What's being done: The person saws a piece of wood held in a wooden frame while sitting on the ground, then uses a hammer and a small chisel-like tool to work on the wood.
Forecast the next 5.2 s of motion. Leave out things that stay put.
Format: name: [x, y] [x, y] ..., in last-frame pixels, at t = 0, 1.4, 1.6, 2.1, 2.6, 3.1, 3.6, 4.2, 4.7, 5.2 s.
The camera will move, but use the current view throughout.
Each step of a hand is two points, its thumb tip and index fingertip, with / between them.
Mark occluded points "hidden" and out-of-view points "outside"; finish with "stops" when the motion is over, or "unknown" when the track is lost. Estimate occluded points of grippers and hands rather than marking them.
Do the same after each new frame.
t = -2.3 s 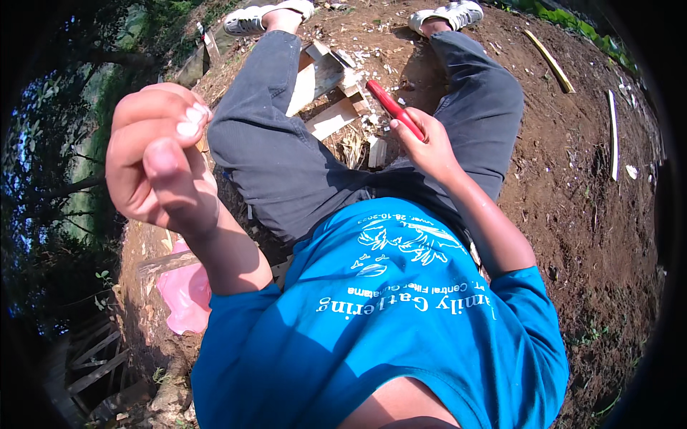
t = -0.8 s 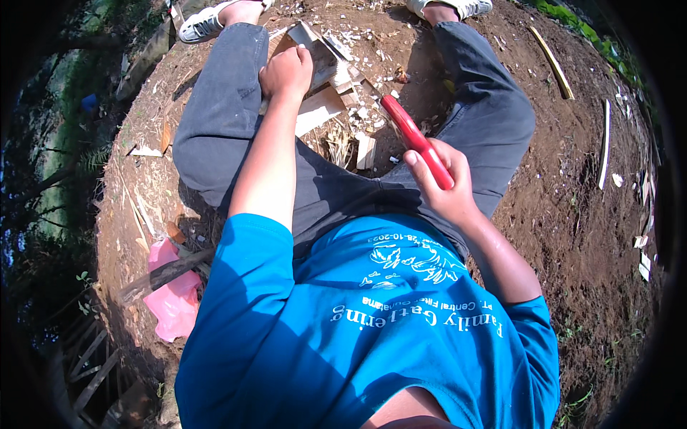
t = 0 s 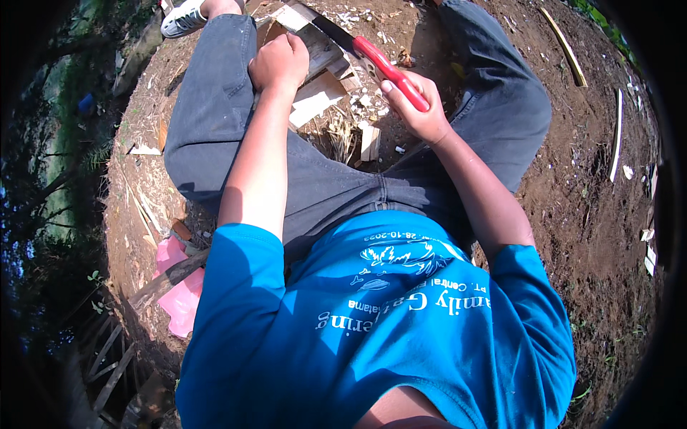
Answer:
red-handled hand saw: [361, 47] [345, 39] [371, 72] [355, 42] [373, 53] [406, 93] [411, 92] [407, 91] [396, 87] [400, 97]
left hand: [290, 39]/[287, 50] [287, 34]/[284, 43] [289, 31]/[285, 42] [290, 33]/[286, 42] [287, 29]/[282, 39] stops
right hand: [379, 87]/[389, 100] [371, 64]/[362, 83] [402, 109]/[401, 130] [383, 62]/[392, 89] [396, 99]/[402, 108] [450, 132]/[429, 150] [458, 119]/[438, 148] [480, 125]/[450, 117] [429, 147]/[424, 119] [429, 152]/[431, 157]

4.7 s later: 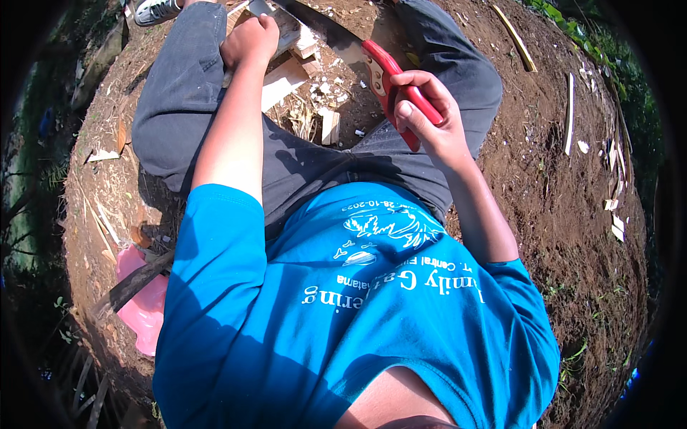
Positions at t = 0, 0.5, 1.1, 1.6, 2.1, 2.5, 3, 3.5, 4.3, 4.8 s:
red-handled hand saw: [367, 54] [368, 67] [321, 27] [326, 29] [325, 44] [386, 69] [344, 57] [410, 63] outside [456, 74]
left hand: [263, 17]/[257, 31] [264, 17]/[258, 31] [256, 22]/[249, 33] [257, 20]/[249, 31] [257, 21]/[249, 33] [261, 15]/[253, 30] [264, 19]/[259, 35] [265, 17]/[257, 34] [262, 18]/[258, 34] [292, 36]/[257, 29]
right hand: [398, 105]/[392, 82] [397, 114]/[398, 121] [342, 67]/[344, 66] [345, 68]/[346, 70] [343, 91]/[343, 85] [424, 132]/[414, 121] [409, 120]/[401, 119] [453, 126]/[445, 121] [323, 30]/[318, 28] [487, 152]/[482, 142]

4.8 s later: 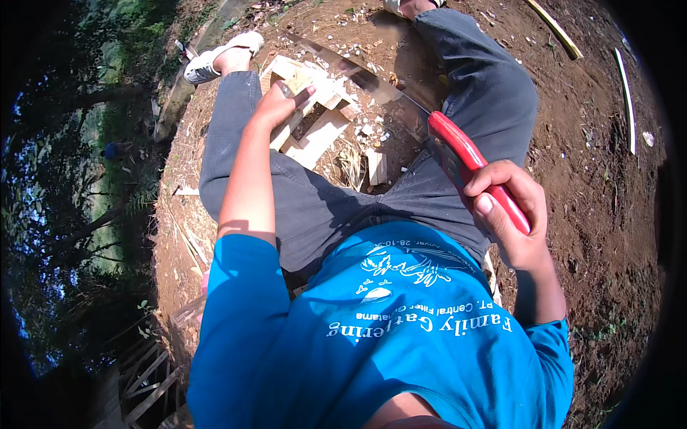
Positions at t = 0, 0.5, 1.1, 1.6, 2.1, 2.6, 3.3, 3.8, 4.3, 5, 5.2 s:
red-handled hand saw: [427, 120] [443, 132] [372, 152] [365, 189] [360, 174] [357, 133] [462, 151] [574, 135] [474, 120] [323, 116] [303, 115]
wooden crate-like frame: [307, 107] [290, 88] [294, 95] [297, 96] [298, 95] [297, 91] [288, 95] [280, 79] [327, 71] [317, 107] [320, 100]
left hand: [317, 91]/[290, 86] [312, 121]/[283, 91] [321, 111]/[291, 93] [329, 110]/[295, 93] [326, 105]/[299, 89] [307, 98]/[291, 83] [310, 107]/[283, 87] [237, 41]/[246, 45] [288, 92]/[305, 75] [308, 135]/[254, 136] [305, 139]/[268, 120]
right hand: [475, 203]/[469, 192] [467, 198]/[461, 189] [405, 214]/[398, 203] [409, 251]/[399, 241] [397, 231]/[393, 226] [391, 182]/[383, 176] [495, 229]/[479, 205] [612, 211]/[595, 166] [563, 229]/[551, 190] [421, 174]/[410, 134] [424, 198]/[391, 145]

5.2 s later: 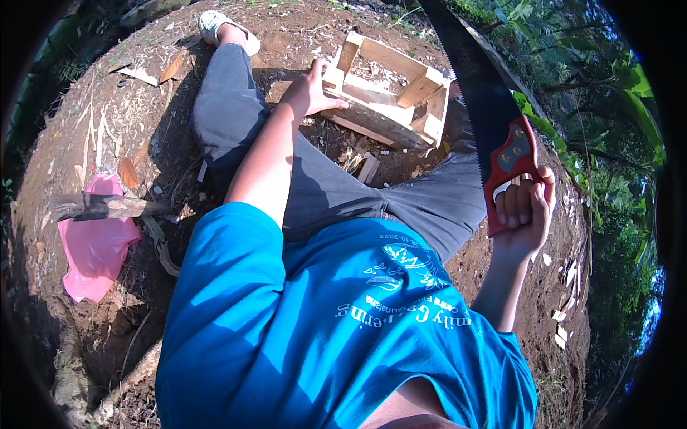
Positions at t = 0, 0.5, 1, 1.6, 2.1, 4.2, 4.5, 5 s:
red-handled hand saw: [494, 113] [538, 149] [548, 148] [439, 119] [416, 93] [380, 64] [394, 84] [398, 77]
wooden crate-like frame: [386, 92] [401, 84] [399, 84] [389, 78] [398, 80] [415, 101] [401, 100] [384, 93]
left hand: [346, 106]/[325, 67] [389, 76]/[349, 47] [385, 76]/[353, 57] [337, 64]/[336, 60] [351, 63]/[345, 59] [357, 45]/[355, 58] [355, 51]/[354, 59] [342, 37]/[342, 40]
right hand: [540, 188]/[538, 163] [565, 235]/[570, 208] [564, 233]/[567, 201] [453, 178]/[446, 156] [415, 135]/[410, 113] [372, 67]/[368, 59] [391, 101]/[390, 87] [400, 89]/[398, 78]

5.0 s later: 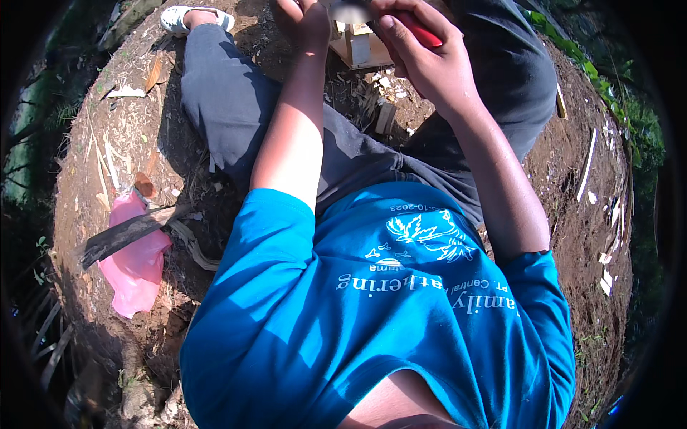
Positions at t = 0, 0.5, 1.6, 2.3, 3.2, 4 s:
red-handled hand saw: [376, 11] [384, 24] [382, 84] [389, 88] [397, 96] [383, 94]
wooden crate-like frame: [376, 32] [399, 24] [395, 57] [400, 60] [406, 71] [409, 70]
left hand: outside outside [323, 43]/[329, 36] [374, 4]/outside [375, 1]/[362, 8] [360, 2]/[356, 3]
right hand: [383, 25]/[377, 12] [399, 76]/[391, 66] [417, 135]/[405, 108] [431, 121]/[421, 103] [443, 135]/[429, 120] [428, 139]/[415, 122]

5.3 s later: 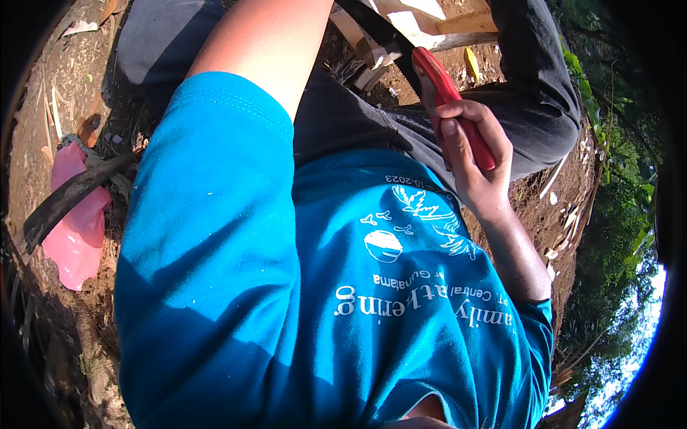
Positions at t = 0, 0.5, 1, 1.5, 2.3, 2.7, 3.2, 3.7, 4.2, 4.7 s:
red-handled hand saw: [413, 59] [434, 100] [433, 90] [411, 67] outside outside outside outside outside outside
wooden crate-like frame: [413, 24] [410, 27] [416, 3] outside outside outside outside outside outside outside
right hand: [443, 125]/[437, 113] [460, 170]/[456, 161] [465, 160]/[459, 144] [448, 130]/[440, 114] [411, 48]/[400, 26] [429, 38]/[413, 21] [417, 37]/[401, 18] [460, 73]/[443, 38] [392, 8]/outside [388, 60]/[382, 47]

